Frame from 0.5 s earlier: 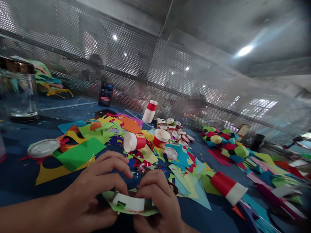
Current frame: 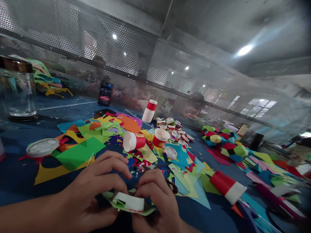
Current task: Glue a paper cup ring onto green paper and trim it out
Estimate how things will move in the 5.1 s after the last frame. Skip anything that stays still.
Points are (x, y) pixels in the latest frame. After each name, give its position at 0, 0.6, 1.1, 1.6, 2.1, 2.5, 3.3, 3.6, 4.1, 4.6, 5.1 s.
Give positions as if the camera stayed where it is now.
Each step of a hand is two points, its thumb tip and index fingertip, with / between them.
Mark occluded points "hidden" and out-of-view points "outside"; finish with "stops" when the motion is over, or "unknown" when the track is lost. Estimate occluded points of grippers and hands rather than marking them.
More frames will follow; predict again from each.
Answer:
light green paper with white paper cup ring: (129, 203) (131, 183) (129, 184) (127, 186) (128, 180) (131, 181) (138, 181) (136, 180) (136, 182) stops
left hand: (113, 195)/(125, 199) (123, 186)/(121, 187) (129, 184)/(126, 180) (130, 179)/(129, 172) (130, 177)/(130, 169) (122, 181)/(126, 174) (128, 201)/(134, 194) (129, 198)/(136, 193) (128, 204)/(140, 190) (129, 212)/(139, 194) (131, 209)/(141, 192)
right hand: (139, 203)/(135, 201) (137, 195)/(135, 186) (137, 197)/(135, 174) (137, 197)/(138, 169) (140, 189)/(140, 169) (135, 190)/(135, 172) (147, 188)/(142, 182) (147, 189)/(141, 183) (145, 191)/(140, 184) (144, 196)/(137, 188) (145, 197)/(138, 190)

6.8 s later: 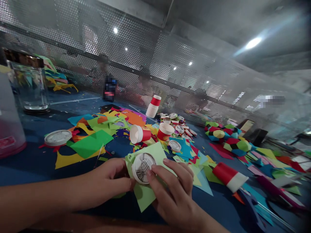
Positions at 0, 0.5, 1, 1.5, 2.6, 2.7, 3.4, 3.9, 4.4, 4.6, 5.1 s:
light green paper with white paper cup ring: (147, 169) (148, 169) (146, 169) (149, 148) (147, 167) (145, 164) (145, 161) (145, 163) (144, 161) stops
left hand: (140, 184)/(148, 177) (138, 188)/(151, 179) (143, 178)/(149, 169) (140, 159)/(137, 151) (140, 174)/(135, 168) (139, 169)/(134, 165) (139, 165)/(133, 162) (140, 165)/(134, 163) (138, 164)/(134, 161) (138, 164)/(133, 162) (139, 167)/(137, 158)
right hand: (152, 181)/(146, 177) (155, 183)/(147, 177) (151, 184)/(145, 178) (156, 167)/(164, 144) (144, 178)/(140, 171) (143, 177)/(140, 169) (142, 176)/(139, 161) (141, 176)/(139, 159) (141, 175)/(138, 162) stops

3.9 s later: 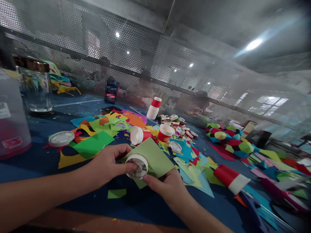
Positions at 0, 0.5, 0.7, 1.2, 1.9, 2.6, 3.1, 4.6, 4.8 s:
light green paper with white paper cup ring: (145, 163) (144, 161) (144, 161) (145, 160) (144, 160) (146, 157) (145, 155) (134, 129) (133, 130)
left hand: (140, 166)/(134, 164) (139, 164)/(134, 161) (138, 165)/(134, 162) (139, 167)/(137, 159) (139, 169)/(141, 154) (141, 168)/(141, 154) (142, 170)/(143, 157) (129, 136)/(118, 139) (128, 134)/(118, 139)
right hand: (141, 176)/(139, 160) (141, 175)/(139, 162) (142, 175)/(139, 163) (141, 174)/(137, 163) (138, 177)/(135, 166) (139, 177)/(137, 165) (142, 175)/(137, 165) unknown

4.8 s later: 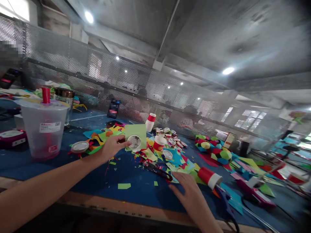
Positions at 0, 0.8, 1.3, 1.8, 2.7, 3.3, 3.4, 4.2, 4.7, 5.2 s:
light green paper with white paper cup ring: (135, 138) (136, 131) (138, 133) (145, 146) (145, 150) (142, 141) (142, 140) (142, 144) (142, 143) (141, 142)
dark thread snips: (159, 172) (164, 145) (165, 148) (162, 152) (162, 151) (158, 153) (157, 153) (156, 160) stops
left hand: (132, 142)/(124, 146) (138, 139)/(135, 141) (142, 140)/(138, 140) unknown
right hand: (172, 182)/(171, 173) (166, 145)/(165, 152) (168, 140)/(162, 149) (150, 152)/(154, 158) (152, 153)/(156, 159) (162, 149)/(153, 157) (159, 150)/(153, 158) (158, 151)/(152, 165) (158, 151)/(148, 164) (158, 153)/(148, 164)

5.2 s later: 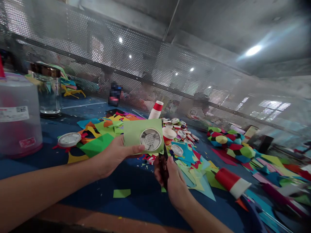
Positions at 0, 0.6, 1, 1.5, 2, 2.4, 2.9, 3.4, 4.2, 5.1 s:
light green paper with white paper cup ring: (145, 137) (146, 138) (148, 143) (147, 140) (148, 143) (148, 144) (148, 145) (148, 146) (149, 149) (149, 153)
dark thread snips: (164, 164) (165, 166) (168, 165) stops
left hand: (149, 146)/(147, 137) (149, 148)/(146, 138) (152, 156)/(150, 143) (151, 151)/(149, 137) (152, 156)/(150, 141) (153, 157)/(152, 140) (153, 158)/(153, 138) (152, 158)/(152, 139) (153, 162)/(154, 140) (149, 164)/(156, 145)
right hand: (169, 153)/(154, 165) (170, 154)/(154, 165) (174, 156)/(156, 168) (173, 156)/(155, 169) (174, 157)/(156, 169) (173, 157)/(157, 171) (172, 157)/(157, 172) (172, 158)/(160, 173) (173, 156)/(164, 171) (168, 157)/(164, 172)

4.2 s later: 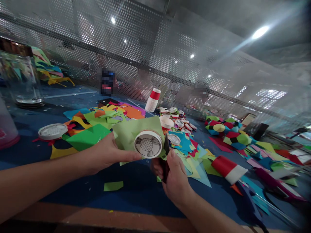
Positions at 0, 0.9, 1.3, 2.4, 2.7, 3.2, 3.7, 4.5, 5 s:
light green paper with white paper cup ring: (142, 139) (142, 144) (142, 144) (141, 145) (141, 148) (141, 146) (141, 144) (139, 143) (138, 143)
dark thread snips: (166, 159) (164, 157) (164, 157) (162, 158) (162, 158) (162, 158) (162, 158) (161, 160) (159, 159)
left hand: (146, 154)/(149, 129) (142, 156)/(150, 134) (142, 153)/(149, 132) (136, 159)/(142, 138) (138, 162)/(143, 143) (135, 159)/(142, 144) (136, 155)/(145, 136) (130, 163)/(144, 134) (129, 161)/(140, 135)
right hand: (169, 146)/(159, 162) (164, 147)/(160, 163) (164, 146)/(159, 162) (163, 148)/(159, 164) (161, 148)/(157, 164) (163, 149)/(160, 166) (162, 149)/(160, 168) (163, 149)/(155, 168) (161, 149)/(155, 170)

